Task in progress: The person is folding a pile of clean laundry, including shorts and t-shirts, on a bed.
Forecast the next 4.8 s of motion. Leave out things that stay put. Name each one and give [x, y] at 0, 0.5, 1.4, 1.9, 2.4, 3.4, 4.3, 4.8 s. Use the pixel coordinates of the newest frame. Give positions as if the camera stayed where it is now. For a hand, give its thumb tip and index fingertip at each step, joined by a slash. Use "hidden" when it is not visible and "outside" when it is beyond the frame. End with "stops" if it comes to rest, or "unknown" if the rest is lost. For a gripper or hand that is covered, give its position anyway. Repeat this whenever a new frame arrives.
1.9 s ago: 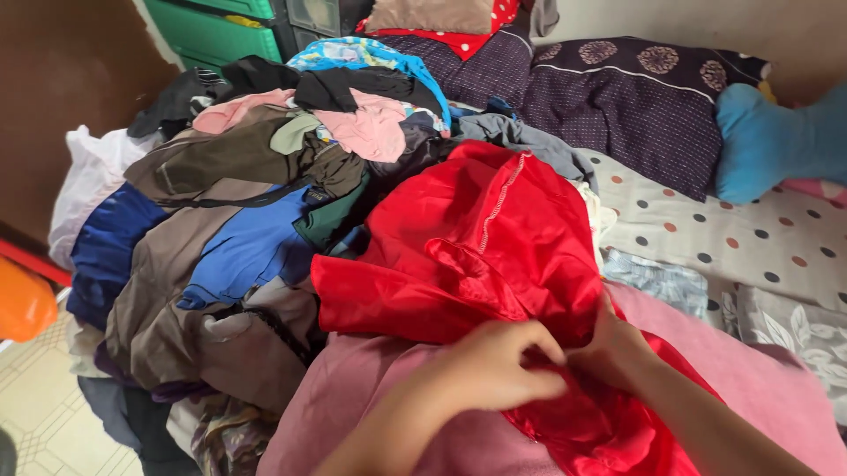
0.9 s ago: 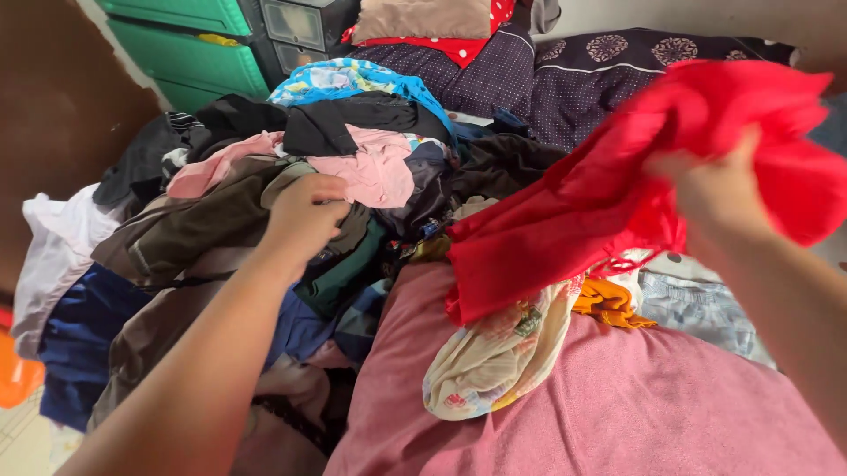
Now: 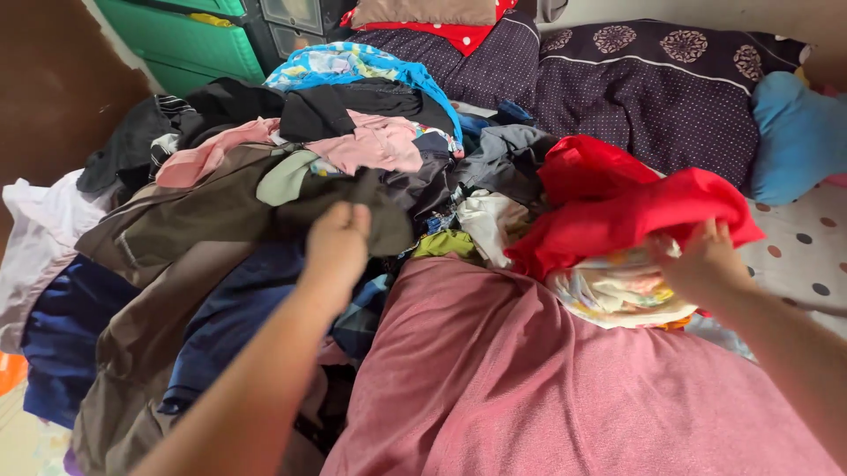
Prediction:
cream floral cloth: [615, 288] [801, 366] stops
olive green shorts: [238, 212] [456, 323] outside [700, 443] [734, 466] [760, 243] [608, 354] [631, 346]
left hand: [363, 208]/[362, 226] [660, 393]/[643, 374] [545, 412]/[556, 416] [597, 340]/[658, 343] [640, 412]/[632, 392] [524, 233]/[450, 203] [458, 462]/[455, 375] [491, 429]/[485, 392]
right hand: [648, 240]/[708, 217] [579, 303]/[542, 296] [793, 391]/[710, 299] [730, 386]/[703, 379] outside/[783, 376] [840, 313]/outside outside/[732, 424] outside/[765, 447]

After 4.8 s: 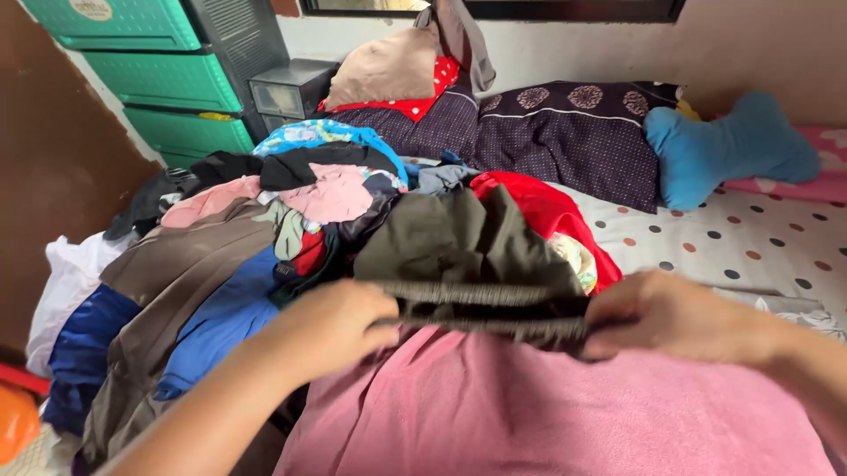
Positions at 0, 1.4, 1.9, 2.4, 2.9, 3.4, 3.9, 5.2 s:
olive green shorts: [470, 264] [482, 252] [482, 313] [525, 163] [501, 253] [515, 255] [489, 264] [520, 150]
left hand: [389, 343]/[389, 323] [369, 194]/[359, 179] [385, 273]/[379, 258] [365, 83]/[399, 85] [395, 168]/[411, 160] [377, 184]/[411, 168] [518, 128]/[474, 138] [430, 88]/[421, 68]
right hand: [596, 354]/[583, 338] [605, 183]/[596, 166] [570, 277]/[582, 285] [662, 30]/[656, 32] [613, 135]/[619, 132] [645, 117]/[629, 120] [570, 94]/[564, 98] [563, 66]/[590, 9]

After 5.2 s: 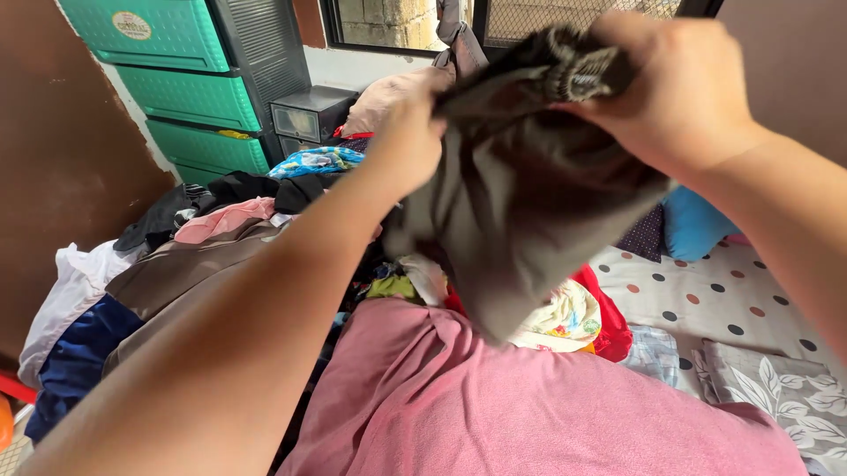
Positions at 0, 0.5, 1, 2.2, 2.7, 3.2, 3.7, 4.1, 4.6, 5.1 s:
olive green shorts: [523, 185] [478, 351] [488, 378] [495, 325] [489, 366] [495, 370] [485, 357] [475, 372] [483, 379] [527, 393]
left hand: [437, 121]/[428, 102] [391, 386]/[391, 386] [415, 474]/[436, 417] [404, 324]/[400, 318] [394, 370]/[378, 369] [415, 380]/[403, 361] [383, 360]/[380, 344] [379, 385]/[342, 367] [414, 400]/[388, 379] [463, 415]/[451, 386]
right hand: [566, 109]/[593, 59] [556, 453]/[514, 428] outside [556, 286]/[559, 281] [570, 364]/[563, 371] [572, 376]/[560, 383] [561, 335]/[565, 352] [567, 372]/[597, 414] [596, 410]/[569, 390] [615, 401]/[596, 390]

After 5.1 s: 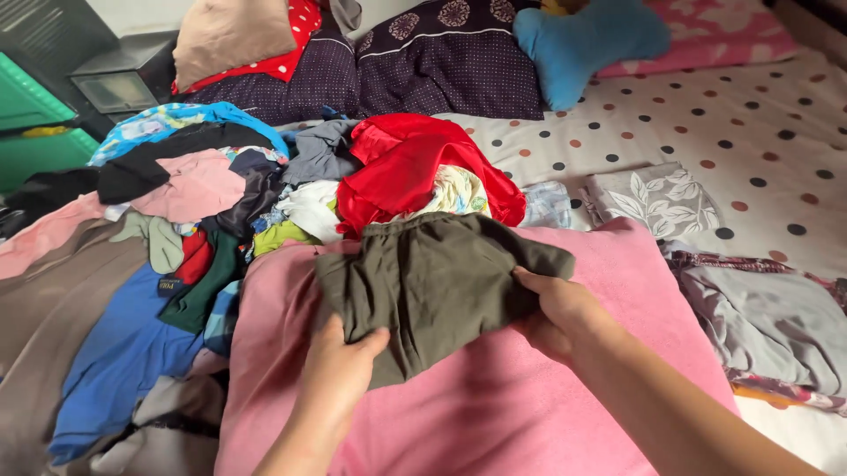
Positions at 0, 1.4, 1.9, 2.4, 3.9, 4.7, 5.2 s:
olive green shorts: [437, 291] outside outside [699, 282] stops
red and navy polo shirt: [189, 259] [189, 259] [189, 259] [189, 259] [206, 252] [263, 212] [363, 249]
left hand: [391, 331]/[377, 309] [695, 280]/[664, 256] [688, 344]/[658, 282] [623, 297]/[632, 275] [213, 290]/[185, 272] [334, 200]/[335, 206] [490, 268]/[487, 237]
right hand: [520, 269]/[507, 265] outside [746, 324]/[780, 282] [655, 279]/[675, 236] [400, 338]/[409, 287] [364, 282]/[369, 196] [484, 229]/[469, 219]

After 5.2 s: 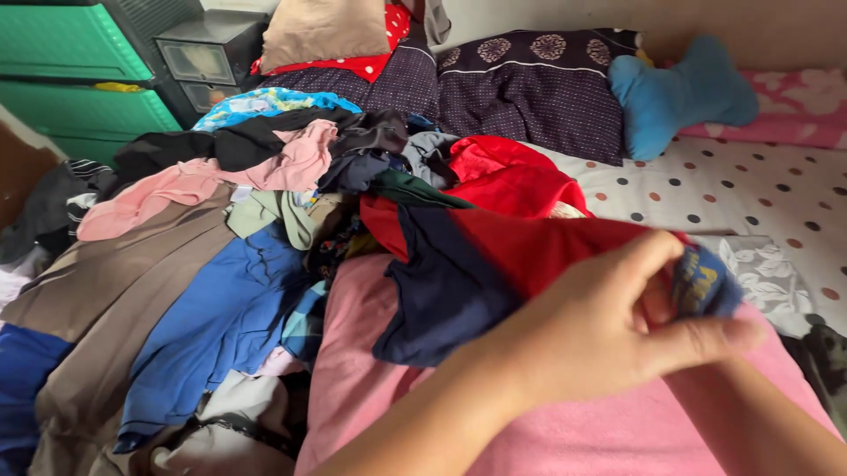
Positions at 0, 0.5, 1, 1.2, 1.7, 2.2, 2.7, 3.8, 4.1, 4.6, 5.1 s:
red and navy polo shirt: [503, 271] [651, 365] [687, 386] [674, 375] [583, 333] [571, 351] [569, 353] [556, 294] [533, 315] [548, 314] [655, 262]
left hand: [733, 333]/[689, 291] [528, 265]/[510, 242] [505, 284]/[483, 267] [472, 260]/[458, 271] [318, 150]/[313, 154] [404, 299]/[356, 257] [367, 194]/[365, 202] [514, 221]/[510, 208] [486, 290]/[474, 237] [459, 247]/[503, 248] [573, 148]/[659, 155]
right hand: [608, 268]/[585, 255] [699, 251]/[702, 270] [736, 310]/[733, 336] [699, 336]/[705, 325] [695, 275]/[672, 283] [683, 304]/[675, 313] [629, 347]/[599, 317] [583, 266]/[582, 219] [616, 219]/[595, 209] [583, 286]/[576, 225] [570, 313]/[540, 285]

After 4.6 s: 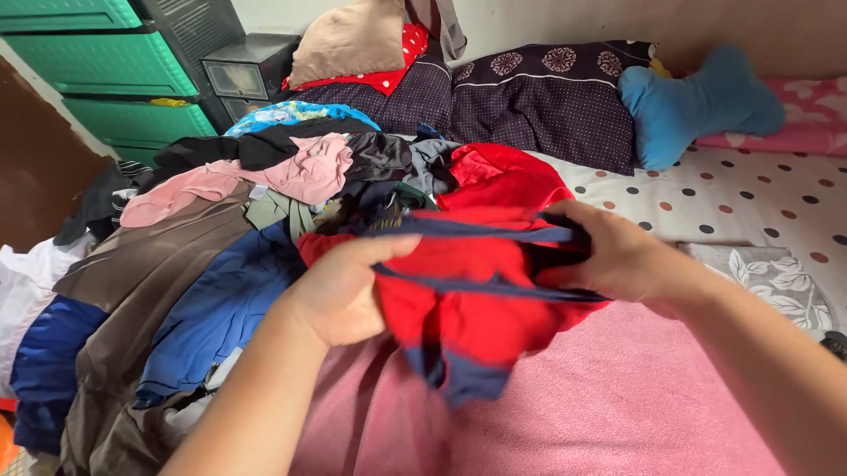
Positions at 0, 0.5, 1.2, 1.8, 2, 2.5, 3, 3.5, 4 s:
red and navy polo shirt: [470, 291] [557, 246] [495, 223] [512, 204] [476, 145] [486, 299] [492, 298] [479, 273] [490, 273]
left hand: [412, 236]/[456, 239] [487, 144]/[561, 151] [454, 49]/[479, 132] [409, 214]/[405, 203] [401, 192]/[376, 196] [429, 267]/[412, 236] [491, 301]/[470, 276] [375, 258]/[407, 244] [366, 272]/[408, 264]
right hand: [540, 281]/[539, 225] [536, 310]/[512, 284] [564, 281]/[546, 279] [583, 267]/[556, 218] [587, 235]/[603, 216] [570, 321]/[541, 254] [508, 328]/[513, 291] [571, 260]/[593, 215] [582, 257]/[572, 249]

